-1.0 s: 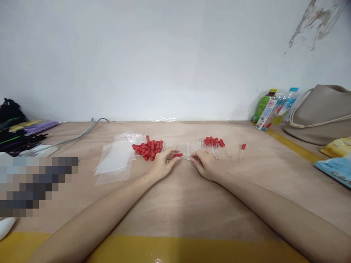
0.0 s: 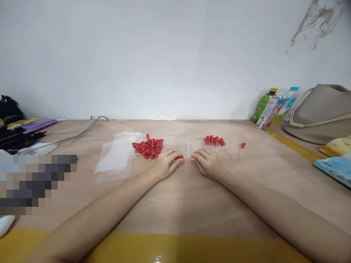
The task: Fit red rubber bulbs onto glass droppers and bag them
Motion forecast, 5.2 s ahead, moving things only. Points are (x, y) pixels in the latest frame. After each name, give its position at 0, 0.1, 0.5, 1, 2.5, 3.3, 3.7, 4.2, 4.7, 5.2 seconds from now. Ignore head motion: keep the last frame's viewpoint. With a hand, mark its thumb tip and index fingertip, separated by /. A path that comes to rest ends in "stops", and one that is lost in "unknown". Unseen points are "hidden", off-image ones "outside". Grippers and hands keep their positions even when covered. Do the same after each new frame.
red rubber bulb: (179, 157) (179, 157) (181, 161) (181, 162) (226, 141) (226, 141) hidden hidden hidden hidden
clear glass dropper tube: (188, 157) (188, 157) (188, 161) (188, 162) (229, 150) (229, 150) hidden hidden hidden hidden
glass dropper with red bulb: (241, 150) (241, 150) (241, 150) (241, 150) (236, 146) (230, 146) (226, 142) (228, 143) (231, 147) (231, 147)
left hand: (182, 159)/(184, 157) (182, 159)/(184, 156) (183, 163)/(186, 160) (185, 164)/(188, 162) (180, 160)/(183, 155) (180, 160)/(183, 155) (181, 160)/(183, 156) (180, 160)/(182, 157) (179, 158)/(179, 154) (165, 151)/(163, 146)
right hand: (194, 159)/(190, 159) (194, 160)/(189, 157) (194, 161)/(188, 160) (191, 162)/(185, 162) (233, 146)/(238, 138) (226, 142)/(228, 143) (214, 142)/(221, 147) (223, 144)/(225, 149) (221, 148)/(224, 151) (196, 153)/(193, 152)

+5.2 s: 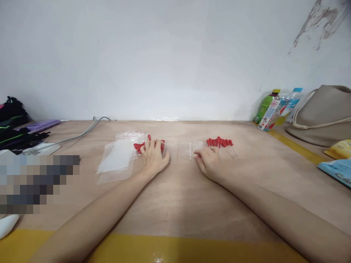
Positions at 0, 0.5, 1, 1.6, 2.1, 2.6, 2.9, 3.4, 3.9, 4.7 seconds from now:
red rubber bulb: hidden (157, 148) (172, 145) (181, 160) (181, 157) (182, 162) (182, 162) (179, 158) (180, 160) (180, 164)
clear glass dropper tube: (195, 154) (187, 161) (190, 155) (191, 158) (191, 158) (191, 163) (191, 162) (191, 158) (189, 160) (190, 164)
left hand: (166, 151)/(165, 147) (161, 146)/(158, 147) (169, 149)/(170, 148) (181, 160)/(182, 160) (182, 159)/(184, 158) (183, 162)/(187, 163) (184, 164)/(187, 163) (183, 161)/(184, 158) (183, 162)/(185, 160) (185, 167)/(189, 163)
right hand: (198, 155)/(195, 154) (192, 162)/(188, 161) (197, 158)/(193, 158) (198, 159)/(195, 159) (195, 160)/(193, 160) (194, 163)/(191, 164) (195, 164)/(191, 164) (197, 159)/(193, 157) (198, 163)/(191, 162) (194, 166)/(190, 166)

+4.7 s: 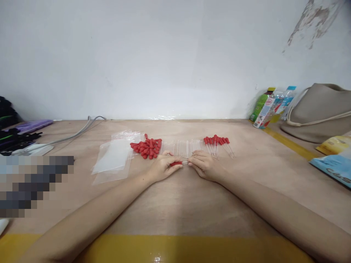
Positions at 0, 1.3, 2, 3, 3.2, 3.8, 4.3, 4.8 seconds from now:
red rubber bulb: (177, 163) (183, 148) (226, 140) (220, 139) (221, 137) hidden hidden hidden
clear glass dropper tube: (186, 162) (194, 150) (230, 147) (224, 148) hidden hidden hidden hidden
left hand: (182, 166)/(186, 161) (180, 160)/(179, 149) (177, 160)/(179, 153) (178, 160)/(178, 157) (177, 160)/(178, 157) (178, 160)/(178, 157) (163, 148)/(160, 145) (160, 145)/(158, 146)
right hand: (191, 164)/(187, 165) (197, 149)/(199, 153) (225, 142)/(229, 145) (218, 144)/(218, 144) (218, 147)/(216, 147) (216, 146)/(218, 149) (216, 143)/(218, 146) (192, 156)/(189, 152)

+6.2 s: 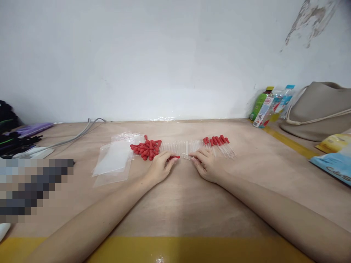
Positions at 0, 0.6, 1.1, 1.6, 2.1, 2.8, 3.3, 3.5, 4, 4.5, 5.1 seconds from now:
red rubber bulb: (175, 157) (178, 160) (177, 162) (176, 163) (176, 160) (175, 162) (175, 163) (175, 163) (221, 133) (218, 137) hidden
clear glass dropper tube: (186, 156) (186, 160) (187, 162) (187, 162) (187, 159) (186, 162) (186, 163) (186, 162) (228, 142) hidden hidden
left hand: (177, 158)/(179, 158) (180, 161)/(184, 161) (182, 164)/(184, 163) (183, 166)/(185, 162) (182, 164)/(183, 159) (183, 164)/(181, 162) (184, 166)/(183, 165) (184, 165)/(183, 162) (176, 159)/(175, 151) (175, 159)/(173, 154) (163, 153)/(162, 148)
right hand: (194, 159)/(188, 157) (192, 162)/(186, 161) (193, 163)/(186, 161) (192, 164)/(188, 164) (192, 162)/(190, 160) (193, 163)/(189, 164) (192, 165)/(189, 166) (191, 163)/(188, 164) (227, 140)/(227, 143) (216, 146)/(216, 147) (213, 149)/(216, 154)

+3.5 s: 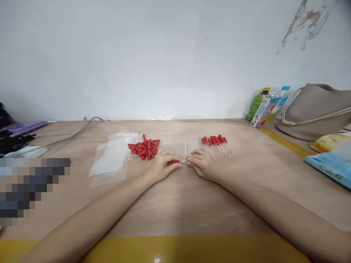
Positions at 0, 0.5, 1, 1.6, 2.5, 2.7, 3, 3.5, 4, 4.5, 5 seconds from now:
red rubber bulb: (173, 162) (219, 133) (216, 137) hidden hidden hidden hidden hidden hidden hidden hidden
clear glass dropper tube: (184, 161) (225, 141) hidden hidden hidden hidden hidden hidden hidden hidden hidden
red rubber bulb: hidden hidden hidden hidden (154, 145) (156, 146) (189, 170) (204, 181) (203, 184) (176, 154) (176, 153)
clear glass dropper tube: hidden hidden hidden hidden (195, 149) (194, 148) (192, 149) (190, 150) (191, 149) (192, 149) (188, 154)
left hand: (182, 165)/(181, 162) (174, 159)/(173, 150) (174, 159)/(171, 153) (161, 153)/(160, 147) (156, 146)/(154, 148) (161, 146)/(160, 146) (179, 168)/(181, 168) (205, 187)/(203, 178) (205, 190)/(203, 186) (180, 158)/(183, 153) (178, 157)/(173, 157)
right hand: (189, 163)/(186, 163) (225, 140)/(225, 143) (213, 146)/(214, 146) (211, 148)/(214, 153) (197, 151)/(195, 148) (197, 151)/(194, 149) (196, 151)/(194, 150) (192, 152)/(190, 152) (192, 151)/(191, 151) (195, 151)/(193, 150) (191, 155)/(188, 154)

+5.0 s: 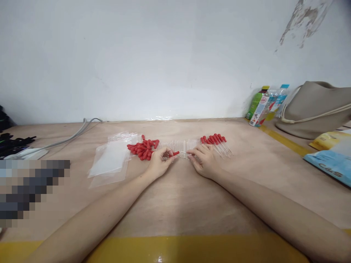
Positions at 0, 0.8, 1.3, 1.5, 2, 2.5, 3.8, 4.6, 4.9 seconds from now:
red rubber bulb: (174, 153) (177, 158) (176, 159) (173, 158) (174, 162) (176, 164) (207, 137) (201, 141) (200, 141)
clear glass dropper tube: (187, 153) (184, 158) (185, 158) (185, 157) (185, 161) (185, 162) (208, 148) (204, 149) (203, 150)
left hand: (177, 157)/(172, 157) (178, 159)/(181, 158) (179, 162)/(181, 158) (178, 161)/(179, 157) (181, 164)/(182, 161) (181, 165)/(184, 162) (175, 159)/(175, 152) stops
right hand: (190, 155)/(187, 154) (189, 158)/(183, 157) (188, 160)/(184, 158) (189, 158)/(187, 156) (189, 160)/(188, 162) (187, 162)/(188, 165) (208, 144)/(211, 147) (204, 146)/(208, 153) (205, 142)/(208, 150)

